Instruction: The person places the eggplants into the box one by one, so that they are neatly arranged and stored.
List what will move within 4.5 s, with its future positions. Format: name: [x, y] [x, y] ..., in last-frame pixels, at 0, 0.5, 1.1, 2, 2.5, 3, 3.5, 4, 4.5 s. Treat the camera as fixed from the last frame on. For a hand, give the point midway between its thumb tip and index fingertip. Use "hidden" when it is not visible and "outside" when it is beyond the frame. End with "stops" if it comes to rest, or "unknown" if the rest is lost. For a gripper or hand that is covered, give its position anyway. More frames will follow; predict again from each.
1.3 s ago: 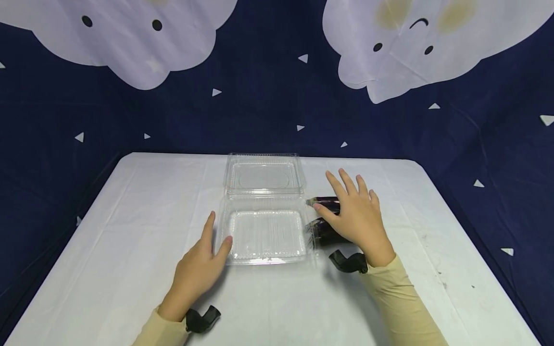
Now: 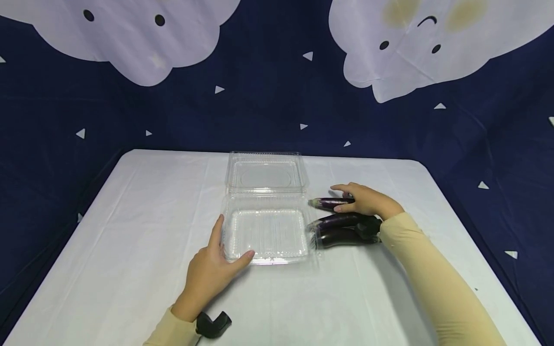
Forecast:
purple eggplant: [343, 204] [342, 198] [345, 183] [287, 191] [269, 205] [266, 217] [264, 220] [263, 219] [268, 215]
right hand: [334, 198] [331, 198] [333, 183] [275, 191] [258, 206] [257, 217] [255, 224] [254, 221] [263, 212]

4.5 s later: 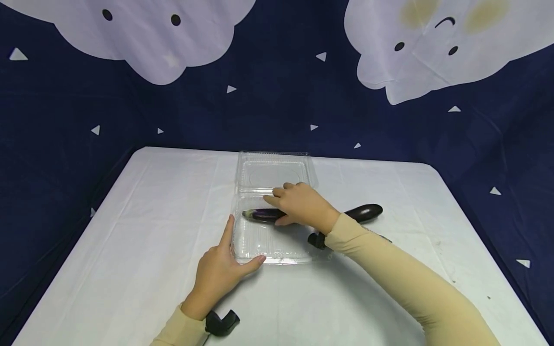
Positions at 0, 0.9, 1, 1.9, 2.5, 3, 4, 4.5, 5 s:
purple eggplant: [355, 214] [355, 214] [355, 214] [351, 207] [353, 203] [339, 193] [276, 214] [272, 219] [269, 228]
right hand: [272, 212] [337, 212] [338, 213] [339, 207] [341, 201] [323, 192] [260, 212] [256, 219] [253, 228]

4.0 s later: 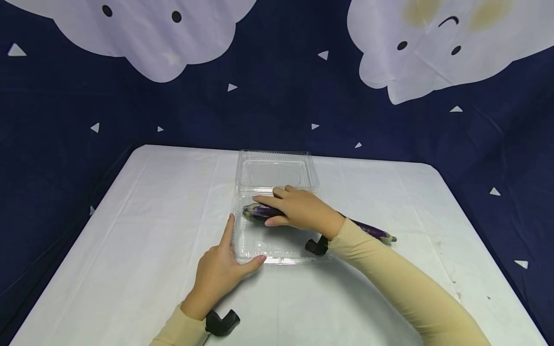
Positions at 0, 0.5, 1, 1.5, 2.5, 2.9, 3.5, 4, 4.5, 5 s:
purple eggplant: [277, 213] [273, 218] [270, 228] [273, 230] [280, 229] stops
purple eggplant: [363, 228] [363, 228] [363, 228] [363, 228] [363, 228] [363, 228] [350, 229] [356, 217] [335, 208] [295, 217]
right hand: [261, 212] [257, 218] [254, 228] [256, 231] [325, 199] [339, 212] [336, 224] [342, 213] [321, 203] [282, 213]

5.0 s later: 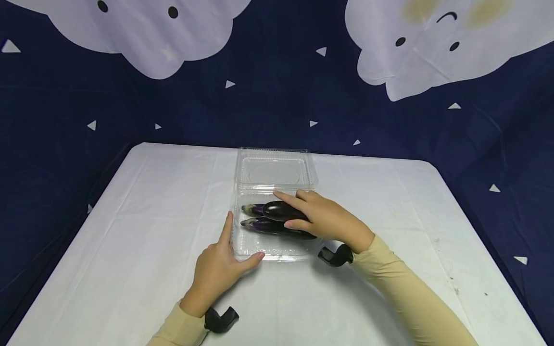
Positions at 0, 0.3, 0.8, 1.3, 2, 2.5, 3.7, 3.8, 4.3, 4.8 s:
purple eggplant: [294, 214] [285, 224] [279, 231] [273, 238] [272, 241] [277, 239] [281, 241] stops
left hand: [246, 233] [246, 233] [247, 233] [247, 233] [246, 233] [247, 233] [240, 228] [238, 225] [230, 183] [236, 173]
right hand: [281, 211] [272, 221] [265, 229] [260, 236] [259, 239] [264, 232] [324, 210] [324, 204] [319, 178] [313, 171]

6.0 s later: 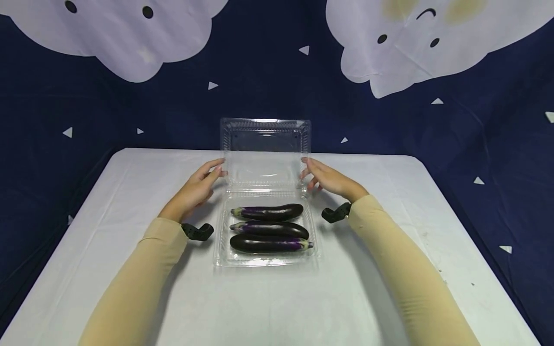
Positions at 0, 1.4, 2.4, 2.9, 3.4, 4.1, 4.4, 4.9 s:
left hand: [223, 162] [208, 189] [217, 233] [220, 239] stops
right hand: [305, 159] [329, 180] [325, 221] [321, 231] [319, 233] [319, 236] stops

